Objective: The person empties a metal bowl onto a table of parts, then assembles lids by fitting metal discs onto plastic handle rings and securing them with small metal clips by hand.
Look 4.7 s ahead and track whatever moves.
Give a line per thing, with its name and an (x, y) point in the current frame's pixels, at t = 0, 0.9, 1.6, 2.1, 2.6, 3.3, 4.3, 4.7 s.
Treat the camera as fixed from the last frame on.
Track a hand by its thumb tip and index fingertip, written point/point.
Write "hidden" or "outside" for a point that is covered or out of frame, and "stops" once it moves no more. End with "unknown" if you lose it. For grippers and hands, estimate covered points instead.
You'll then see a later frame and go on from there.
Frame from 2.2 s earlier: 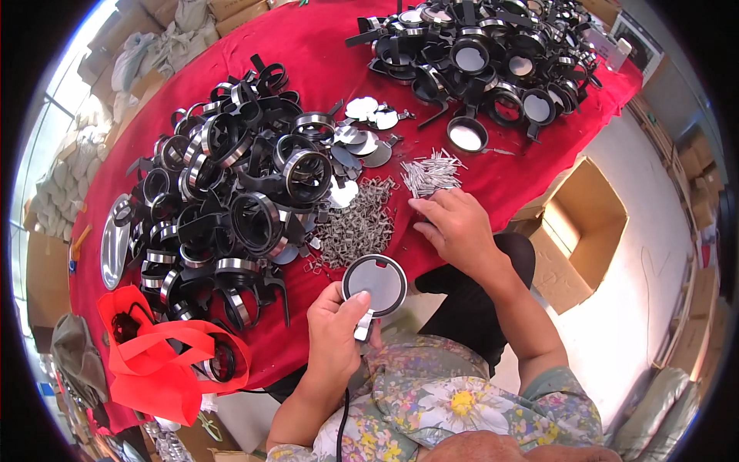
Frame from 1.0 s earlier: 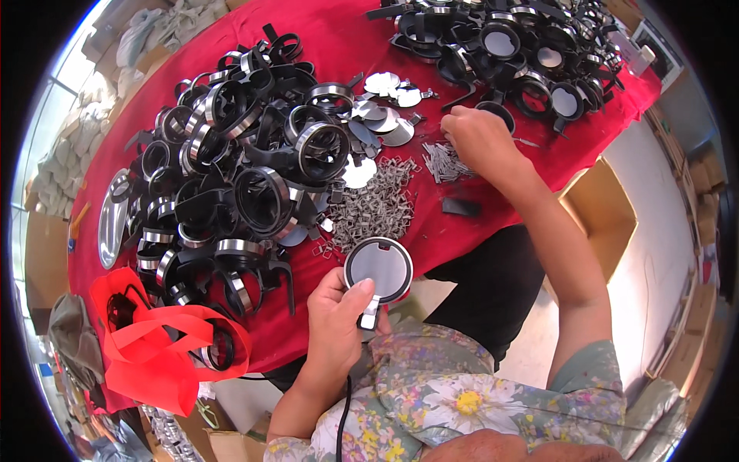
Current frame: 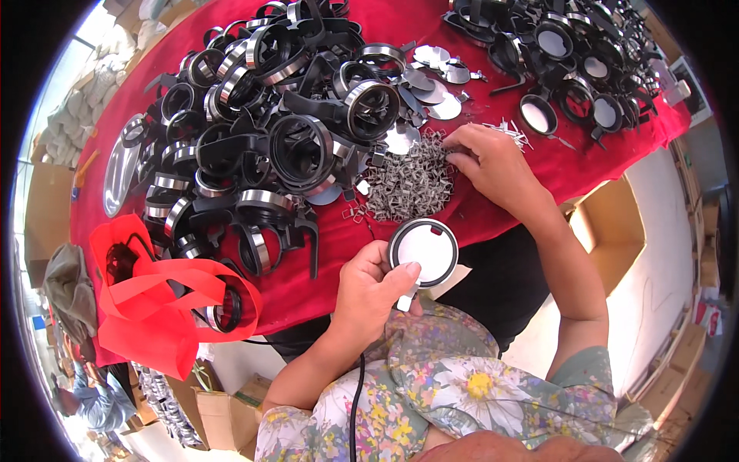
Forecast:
small metal spring clip: hidden hidden hidden hidden (471, 199) (482, 191) (491, 214) (489, 218)
right hand: (454, 154)/(455, 145) (450, 166)/(455, 163) (468, 180)/(471, 184) (463, 179)/(463, 184) (486, 198)/(491, 193) (497, 192)/(496, 188) (501, 208)/(509, 207) (493, 212)/(494, 204)

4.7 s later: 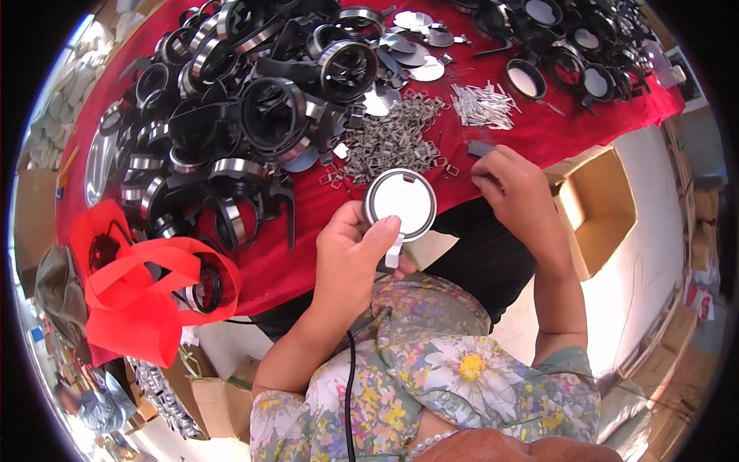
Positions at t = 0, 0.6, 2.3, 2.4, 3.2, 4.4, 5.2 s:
small metal spring clip: (476, 181) (455, 237) hidden hidden hidden hidden hidden
thin metal hinge pin: hidden hidden hidden hidden (485, 133) (419, 228) (420, 238)
left hand: (393, 217)/(388, 210) (398, 206)/(408, 197) (395, 239)/(398, 201) (394, 239)/(397, 201) (400, 228)/(401, 196) (395, 231)/(392, 200) (395, 239)/(396, 206)
right hand: (480, 175)/(481, 167) (470, 237)/(468, 226) (483, 126)/(485, 122) (483, 126)/(485, 123) (490, 139)/(494, 135) (447, 239)/(432, 223) (427, 245)/(432, 234)

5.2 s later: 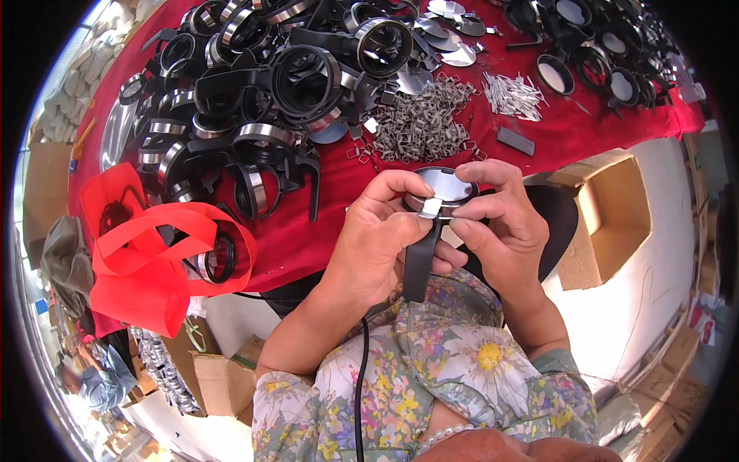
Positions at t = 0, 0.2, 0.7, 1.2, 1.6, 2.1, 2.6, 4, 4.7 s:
black handle ring with metal disc lid: (440, 193) (440, 192) (441, 192) (437, 196) (424, 203) (414, 218) (408, 242) (431, 224) (429, 217)
thin metal hinge pin: (447, 217) (448, 216) (451, 218) (446, 222) (436, 235) (426, 251) hidden hidden hidden
left hand: (423, 216)/(425, 183) (422, 216)/(425, 183) (429, 212)/(430, 185) (428, 215)/(429, 188) (421, 231)/(419, 200) (405, 250)/(412, 218) (395, 286)/(403, 250) (427, 250)/(428, 220) (425, 246)/(428, 214)
right hand: (453, 226)/(460, 213) (458, 226)/(467, 216) (463, 224)/(471, 217) (458, 229)/(465, 222) (448, 242)/(454, 235) (435, 261)/(442, 256) (425, 288)/(433, 284) (450, 259)/(456, 252) (448, 253)/(455, 248)

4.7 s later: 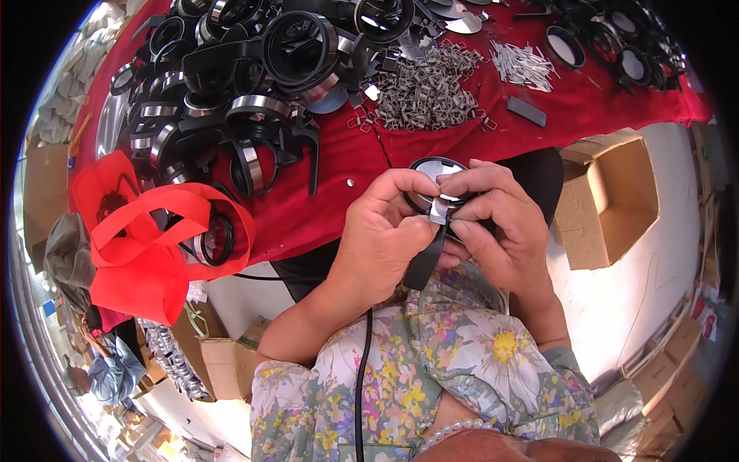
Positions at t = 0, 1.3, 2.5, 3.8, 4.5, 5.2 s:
black handle ring with metal disc lid: (438, 188) (411, 164) (412, 151) hidden hidden hidden
small dark gray block tool: (527, 111) (521, 108) (463, 195) hidden (626, 26) hidden
left hand: (433, 219)/(436, 186) (397, 206)/(398, 146) (437, 212)/(331, 149) (380, 186)/(379, 147) (356, 174)/(362, 153) (357, 164)/(361, 146)
right hand: (458, 227)/(465, 222) (530, 116)/(534, 103) (432, 211)/(445, 179) unknown

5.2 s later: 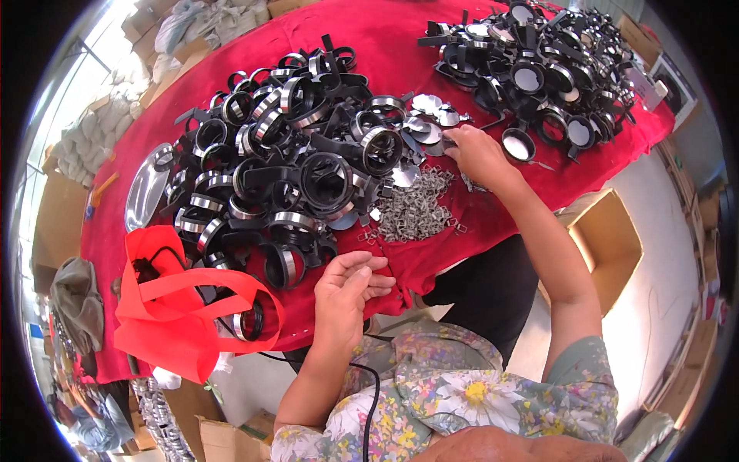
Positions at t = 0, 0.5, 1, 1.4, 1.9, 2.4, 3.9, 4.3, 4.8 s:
small dark gray block tool: hidden hidden (477, 133) (504, 134) (457, 153) (466, 138) (463, 265) (452, 283) (504, 240)
black handle ring with steel band: (326, 181) (326, 181) (314, 179) (292, 176) (405, 206) (328, 156) (416, 221) (419, 228) (445, 262)
shiny metal disc with tab: hidden hidden (445, 142) (450, 122) (425, 164) (403, 110) (426, 216) (425, 224) (444, 262)
left hand: (366, 268)/(367, 254) (345, 230)/(336, 209) (336, 205)/(321, 195) (314, 206)/(303, 194) (386, 228)/(400, 210) (312, 177)/(317, 151) (439, 258)/(429, 228) (433, 265)/(425, 239) (439, 284)/(439, 274)
right hand: (454, 150)/(449, 135) (462, 149)/(459, 138) (467, 144)/(471, 140) (485, 138)/(485, 139) (436, 154)/(438, 151) (443, 134)/(440, 132) (451, 252)/(453, 239) (447, 278)/(444, 259) (484, 239)/(462, 239)

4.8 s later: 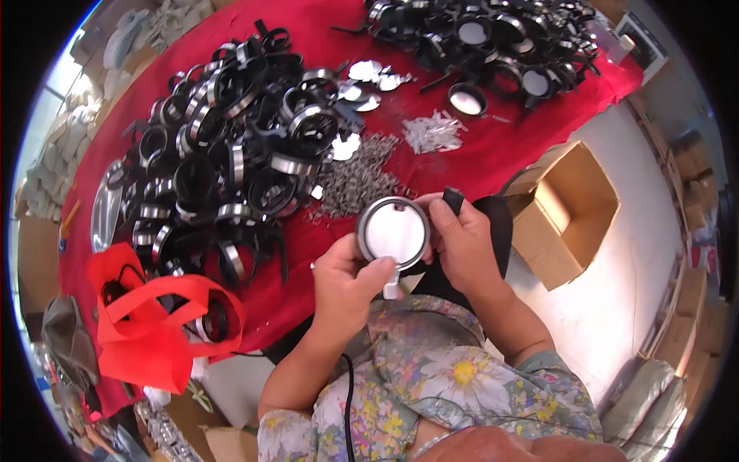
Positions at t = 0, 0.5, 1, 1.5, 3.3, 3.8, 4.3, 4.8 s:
small dark gray block tool: (453, 201) (433, 172) (426, 173) stops
black handle ring with steel band: (393, 233) (368, 237) (393, 241) (392, 260) (357, 251) stops
shiny metal disc with tab: (394, 232) (368, 236) (393, 240) (392, 259) (358, 245) stops
small metal spring clip: hidden hidden hidden hidden (418, 189) (408, 187) (400, 185) (424, 186)
left hand: (390, 257)/(389, 247) (363, 255)/(365, 251) (380, 257)/(385, 252) (386, 284)/(388, 250) (343, 268)/(354, 250) stops
right hand: (435, 203)/(413, 205) (436, 177)/(443, 153) (410, 219)/(395, 201) (398, 243)/(388, 224) (426, 189)/(426, 175) (424, 178)/(415, 170) (408, 179)/(403, 173) (431, 177)/(424, 174)

